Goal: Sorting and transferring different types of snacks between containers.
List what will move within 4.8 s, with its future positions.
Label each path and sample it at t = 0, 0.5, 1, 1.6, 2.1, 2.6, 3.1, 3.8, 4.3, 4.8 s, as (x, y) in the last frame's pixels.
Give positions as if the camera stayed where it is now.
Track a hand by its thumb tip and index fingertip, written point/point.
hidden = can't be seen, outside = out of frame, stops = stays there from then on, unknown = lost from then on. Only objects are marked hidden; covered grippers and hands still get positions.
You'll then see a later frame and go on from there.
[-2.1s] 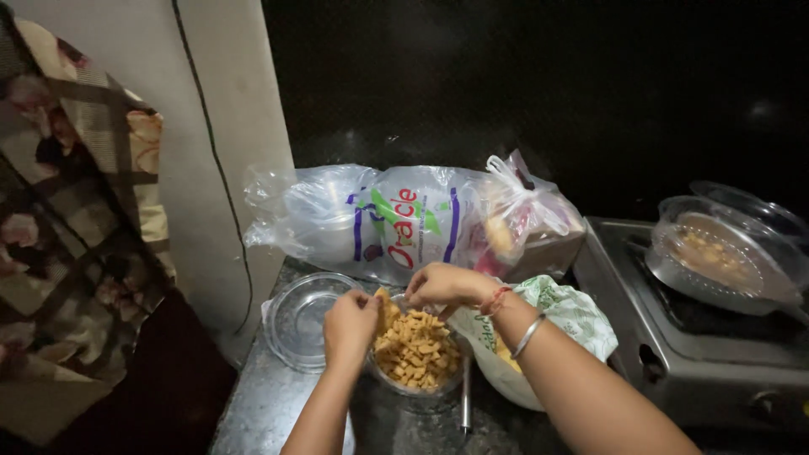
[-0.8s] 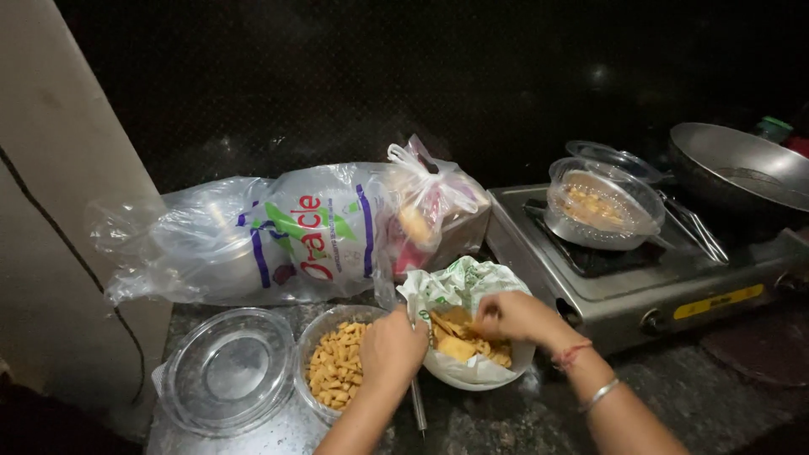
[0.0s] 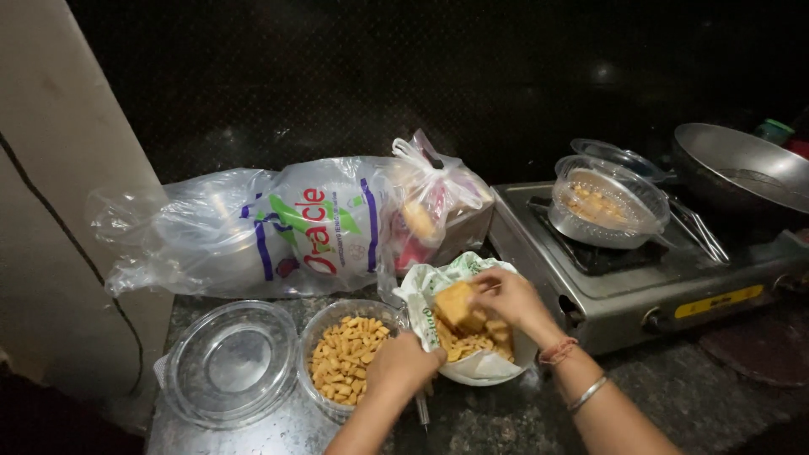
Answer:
white paper liner with green print: (460, 313) (477, 312) (484, 299) (483, 297) (479, 299) (456, 318) (456, 318) (456, 318) (456, 318) (453, 307)
handful of small fried snacks: hidden hidden hidden (470, 320) (484, 323) (398, 296) (356, 343) hidden hidden hidden
left hand: (440, 351)/(417, 353) (458, 338)/(458, 350) (462, 302)/(466, 315) (449, 305)/(453, 311) (442, 306)/(445, 309) (345, 292)/(353, 303) (304, 322)/(321, 325) (318, 339)/(320, 312) (390, 276)/(372, 244) (282, 329)/(291, 310)
right hand: (467, 308)/(467, 291) (492, 378)/(472, 332) (465, 350)/(450, 327) (462, 330)/(465, 312) (478, 315)/(475, 313) (389, 303)/(378, 296) (378, 348)/(363, 327) (377, 342)/(361, 321) (414, 287)/(407, 261) (463, 280)/(468, 251)

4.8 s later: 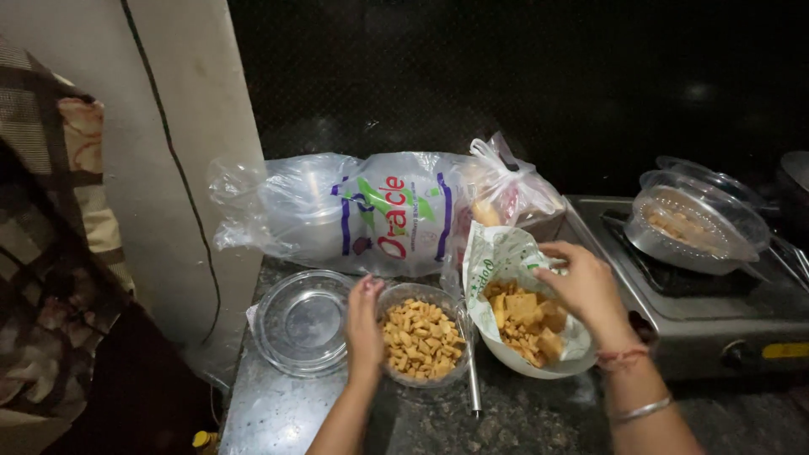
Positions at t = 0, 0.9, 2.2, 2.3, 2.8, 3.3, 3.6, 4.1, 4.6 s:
left hand: (363, 289)/(369, 276) (379, 324)/(369, 304) (397, 350)/(372, 323) (396, 349)/(371, 323) (392, 347)/(370, 323) (388, 346)/(369, 323) (385, 345)/(369, 323) stops
right hand: (535, 272)/(543, 245) (440, 325)/(435, 317) (429, 323)/(429, 311) (431, 328)/(430, 319) (440, 330)/(435, 319) (429, 324)/(428, 310) (445, 308)/(437, 295) (440, 337)/(436, 329) (437, 326)/(434, 318)

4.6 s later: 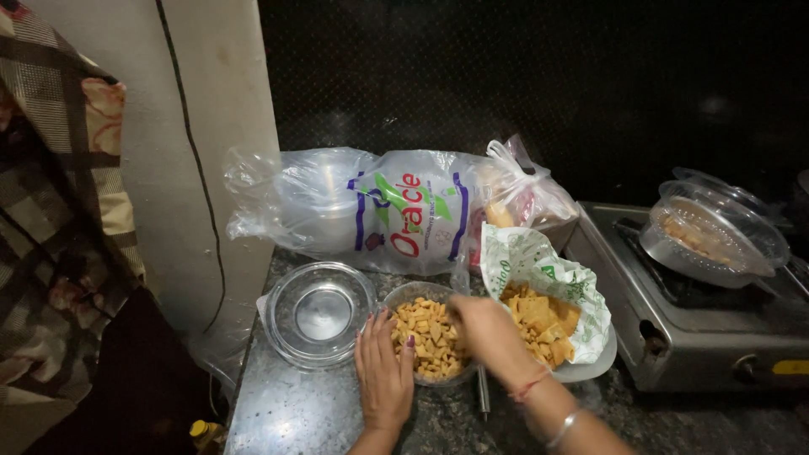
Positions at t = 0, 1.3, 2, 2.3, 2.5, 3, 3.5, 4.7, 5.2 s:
left hand: (405, 342)/(391, 320) (395, 342)/(381, 312) (395, 343)/(380, 312) (395, 344)/(380, 313) (396, 345)/(379, 313) (396, 343)/(379, 314) (397, 341)/(379, 312) (431, 347)/(416, 322) (476, 337)/(451, 306)
right hand: (462, 328)/(459, 320) (444, 343)/(436, 329) (440, 339)/(430, 326) (453, 329)/(450, 317) (449, 342)/(447, 327) (454, 332)/(441, 310) (444, 304)/(443, 295) (524, 310)/(526, 289) (540, 313)/(538, 296)

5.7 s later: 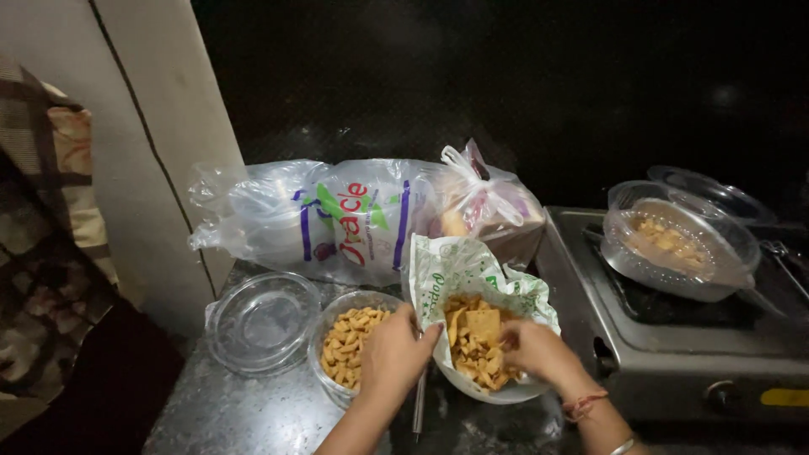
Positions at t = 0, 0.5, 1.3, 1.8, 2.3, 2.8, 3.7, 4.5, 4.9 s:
white paper liner with green print: (480, 303) (503, 305) (505, 314) (485, 309) (485, 312) (485, 312) (500, 318) (493, 310) (496, 312)
left hand: (438, 327)/(415, 327) (464, 321)/(446, 308) (447, 319)/(432, 310) (423, 306)/(410, 311) (334, 300)/(352, 314) (329, 295)/(344, 308) (445, 312)/(438, 314) (437, 310)/(429, 311) (435, 309)/(430, 307)
right hand: (506, 355)/(505, 337) (485, 353)/(492, 327) (470, 365)/(471, 352) (485, 342)/(479, 329) (372, 324)/(367, 305) (398, 292)/(388, 276) (486, 401)/(467, 354) (495, 411)/(467, 368) (497, 406)/(468, 375)

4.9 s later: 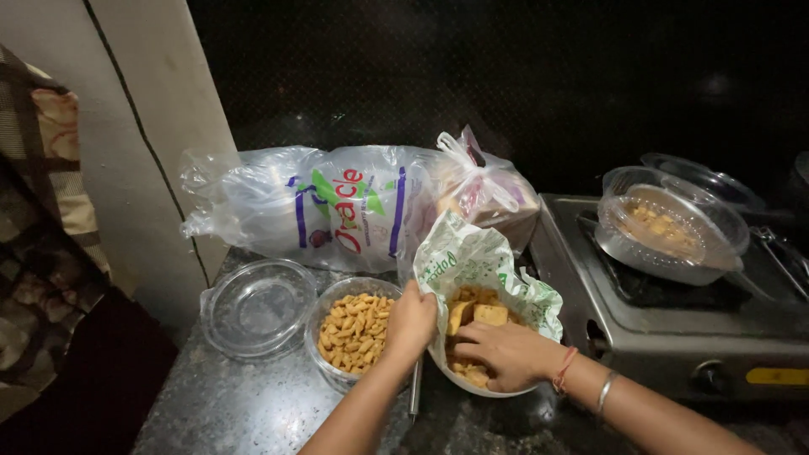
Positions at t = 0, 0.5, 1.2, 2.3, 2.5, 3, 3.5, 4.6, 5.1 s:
handful of mixed fried snacks: hidden (470, 353) (452, 289) (338, 315) (366, 289) hidden hidden hidden hidden
left hand: (427, 291)/(421, 289) (437, 295)/(428, 297) (393, 283)/(407, 287) (328, 290)/(344, 292) (354, 261)/(377, 261) (501, 279)/(523, 293) (367, 323)/(363, 319) (385, 322)/(388, 306) (423, 289)/(419, 281)
right hand: (487, 383)/(459, 354) (477, 371)/(456, 336) (432, 276)/(427, 278) (383, 293)/(368, 285) (432, 256)/(413, 247) (521, 306)/(503, 298) (486, 315)/(475, 298) (502, 331)/(494, 319) (498, 325)/(488, 308)

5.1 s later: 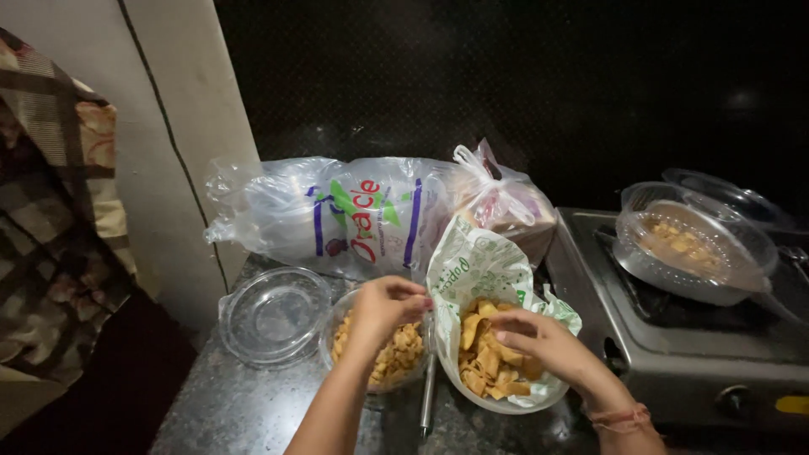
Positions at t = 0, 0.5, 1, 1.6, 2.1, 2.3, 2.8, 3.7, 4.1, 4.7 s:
left hand: (426, 301)/(423, 293) (374, 304)/(367, 294) (391, 325)/(388, 323) (472, 291)/(461, 283) (413, 341)/(388, 308) (405, 345)/(367, 313) (411, 330)/(385, 300) (440, 311)/(424, 304) (436, 309)/(421, 305) (433, 311)/(418, 305)
right hand: (500, 340)/(491, 323) (499, 335)/(492, 320) (499, 336)/(494, 328) (507, 336)/(499, 324) (497, 338)/(492, 327) (497, 340)/(491, 329) (501, 345)/(496, 332) (483, 353)/(469, 310) (480, 347)/(476, 294) (501, 345)/(487, 317)

